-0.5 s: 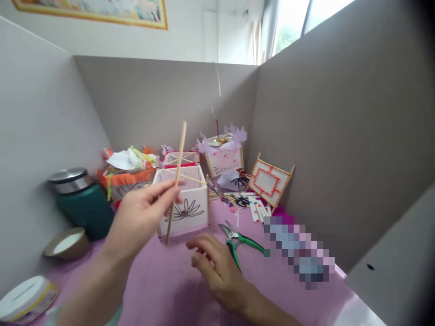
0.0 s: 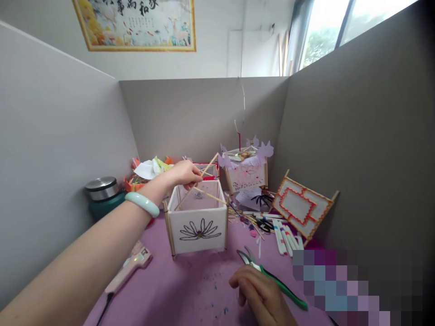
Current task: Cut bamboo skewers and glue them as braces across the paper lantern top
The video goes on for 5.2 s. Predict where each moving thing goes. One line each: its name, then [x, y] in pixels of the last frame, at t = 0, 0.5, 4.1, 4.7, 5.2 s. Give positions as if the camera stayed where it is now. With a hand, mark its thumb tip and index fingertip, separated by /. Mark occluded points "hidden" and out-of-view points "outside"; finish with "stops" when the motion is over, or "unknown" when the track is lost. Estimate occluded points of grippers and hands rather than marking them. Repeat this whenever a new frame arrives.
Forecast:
bamboo skewer: [196, 181] [192, 189] [174, 176] [174, 175] [161, 168]
bamboo skewer: [208, 195] [208, 195] [201, 193] [201, 193] [201, 182]
left hand: [202, 182]/[200, 186] [200, 189]/[196, 192] [179, 181]/[176, 185] [179, 182]/[177, 186] [168, 170]/[167, 179]
right hand: [243, 278]/[233, 292] [242, 269]/[235, 284] [203, 197]/[206, 202] [201, 197]/[205, 202] [199, 185]/[202, 189]

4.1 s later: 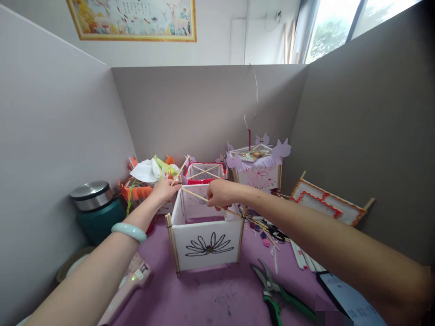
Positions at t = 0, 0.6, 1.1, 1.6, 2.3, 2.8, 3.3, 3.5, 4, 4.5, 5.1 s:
green-handled pruning shears: [273, 292] [273, 292] [273, 292] [273, 292] [288, 303] outside outside outside outside outside [294, 324]
bamboo skewer: [175, 178] [177, 177] [161, 170] [236, 272] [212, 306] [213, 300] [216, 300] [217, 299] [216, 294] [207, 284] [204, 289]
bamboo skewer: [211, 202] [210, 202] [211, 190] [249, 301] [234, 315] [231, 309] [231, 310] [228, 309] [225, 307] [219, 303] [220, 314]
left hand: [182, 185]/[179, 188] [182, 185]/[180, 190] [169, 173]/[168, 183] [227, 286]/[236, 286] outside/[229, 325] [226, 321]/[226, 324] [224, 320]/[223, 310] [223, 319]/[222, 320] [223, 314]/outside [215, 308]/outside [218, 316]/[220, 306]
right hand: [213, 206]/[216, 211] [211, 206]/[215, 212] [209, 193]/[213, 197] [255, 309]/[256, 318] outside/[287, 282] outside/[284, 320] outside/[278, 314] outside/[279, 322] outside outside outside

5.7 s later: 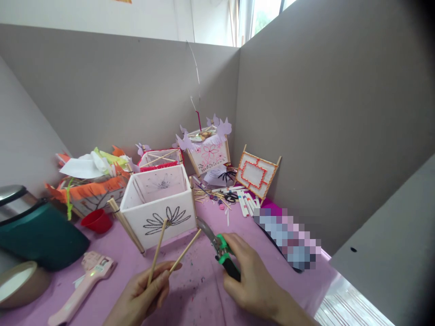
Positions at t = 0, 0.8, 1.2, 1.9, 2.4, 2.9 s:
green-handled pruning shears: [221, 248] [220, 249] [220, 251] [221, 250] [220, 253] [221, 257]
bamboo skewer: [156, 256] [156, 257] [157, 258] [151, 259] [148, 263] [147, 266]
right hand: [231, 276]/[217, 248] [231, 277]/[216, 247] [232, 280]/[218, 263] [235, 281]/[219, 260] [237, 282]/[218, 260] [235, 286]/[226, 274]

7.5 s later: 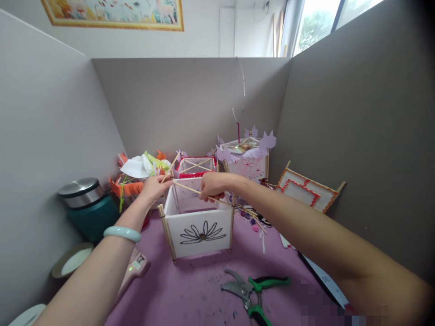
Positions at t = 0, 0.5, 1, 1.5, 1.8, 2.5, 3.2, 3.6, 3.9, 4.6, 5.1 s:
bamboo skewer: hidden [157, 173] [173, 177] [189, 170] [188, 182] [189, 163] outside outside stops
bamboo skewer: [203, 194] [203, 195] [202, 196] [204, 196] [205, 197] [208, 185] [247, 195] [237, 310] [237, 320] [224, 320] [217, 319]
pink hot glue gun: [135, 268] [135, 268] [135, 268] [135, 268] [135, 268] [135, 268] [135, 268] [135, 268] [127, 270] [95, 311] [113, 321]
right hand: [205, 200]/[209, 203] [204, 201]/[210, 203] [202, 203]/[208, 205] [204, 203]/[210, 205] [204, 203]/[209, 205] [204, 190]/[211, 195] [244, 215]/[246, 228] [237, 319]/outside outside outside outside

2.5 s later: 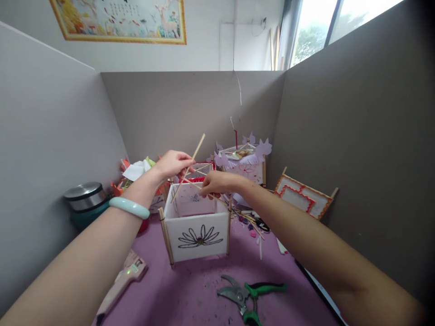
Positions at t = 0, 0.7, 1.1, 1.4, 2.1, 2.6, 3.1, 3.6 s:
bamboo skewer: [188, 168] outside outside stops
bamboo skewer: [205, 190] [239, 200] [230, 312] [231, 324] [218, 324] [211, 321] [214, 320] outside
pink hot glue gun: [128, 276] [128, 276] [128, 276] [126, 273] [95, 308] [111, 318] [120, 310] [119, 308]
left hand: [195, 163]/[195, 167] outside [155, 296]/[156, 288] [122, 289]/[123, 269] [119, 319]/[128, 307] outside [142, 322]/[148, 304] outside/[145, 316]
right hand: [202, 195]/[208, 199] [236, 218]/[238, 231] [229, 321]/outside outside outside outside outside outside

